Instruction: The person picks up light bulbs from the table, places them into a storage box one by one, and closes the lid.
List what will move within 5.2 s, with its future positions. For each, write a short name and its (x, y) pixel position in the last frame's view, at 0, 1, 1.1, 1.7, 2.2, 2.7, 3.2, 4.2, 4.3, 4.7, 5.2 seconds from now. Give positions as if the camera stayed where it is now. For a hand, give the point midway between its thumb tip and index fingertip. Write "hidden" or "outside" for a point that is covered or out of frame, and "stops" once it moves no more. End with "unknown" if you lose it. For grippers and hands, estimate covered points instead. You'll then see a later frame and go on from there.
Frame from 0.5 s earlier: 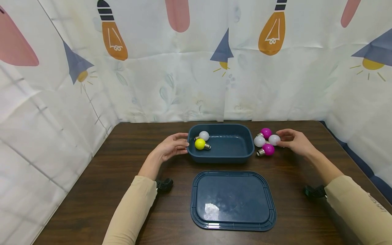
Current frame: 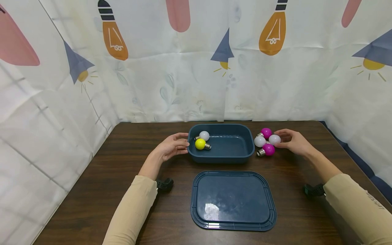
white light bulb: (275, 140) (277, 138) (278, 137) (275, 133) (268, 130) (260, 129) (252, 128) (234, 130) (232, 131) (228, 132) (224, 132)
right hand: (271, 139) (272, 137) (273, 136) (270, 132) (264, 129) (256, 128) (247, 128) (229, 130) (228, 131) (223, 131) (219, 132)

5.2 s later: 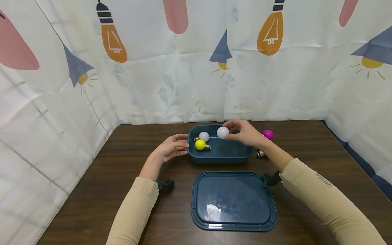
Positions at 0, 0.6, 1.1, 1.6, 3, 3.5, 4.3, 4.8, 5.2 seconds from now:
white light bulb: (223, 133) (218, 135) (214, 139) (210, 143) (201, 148) (200, 150) stops
right hand: (218, 133) (213, 135) (208, 139) (203, 143) (194, 148) (194, 150) (196, 148) (204, 145) (212, 144)

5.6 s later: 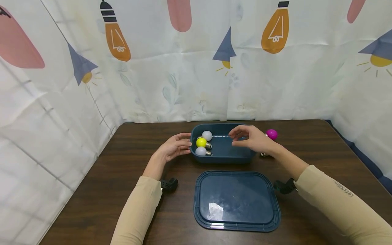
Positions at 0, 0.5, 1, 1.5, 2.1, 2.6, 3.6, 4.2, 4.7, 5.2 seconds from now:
magenta light bulb: (265, 154) (265, 154) (265, 154) (265, 154) (265, 154) (265, 154) (270, 151) (270, 152) (273, 152) (271, 147)
right hand: (226, 141) (235, 139) (247, 135) (256, 136) (267, 139) (270, 142) (267, 148) (268, 150) (270, 149) (270, 144)

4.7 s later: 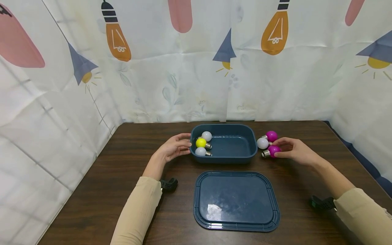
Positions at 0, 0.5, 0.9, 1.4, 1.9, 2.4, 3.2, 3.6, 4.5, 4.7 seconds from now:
magenta light bulb: (274, 152) (272, 146) (268, 141) (258, 137) (249, 134) (242, 136) (230, 138) (226, 139) (223, 141) (223, 140)
right hand: (270, 150) (270, 144) (265, 139) (255, 135) (245, 133) (237, 135) (225, 137) (221, 138) (216, 141) (217, 139)

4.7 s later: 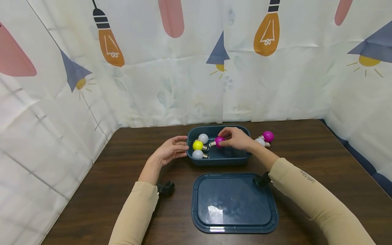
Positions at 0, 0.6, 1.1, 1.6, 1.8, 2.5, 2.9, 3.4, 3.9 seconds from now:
right hand: (213, 141) (211, 140) (210, 139) (214, 137) (217, 136) (225, 135) (231, 133) (240, 131) (248, 131)

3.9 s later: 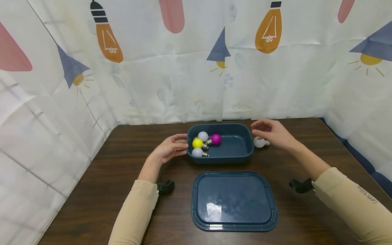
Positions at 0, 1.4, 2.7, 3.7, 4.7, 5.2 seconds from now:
right hand: (248, 130) (265, 125) (265, 128) (263, 133) (266, 129) (265, 126)

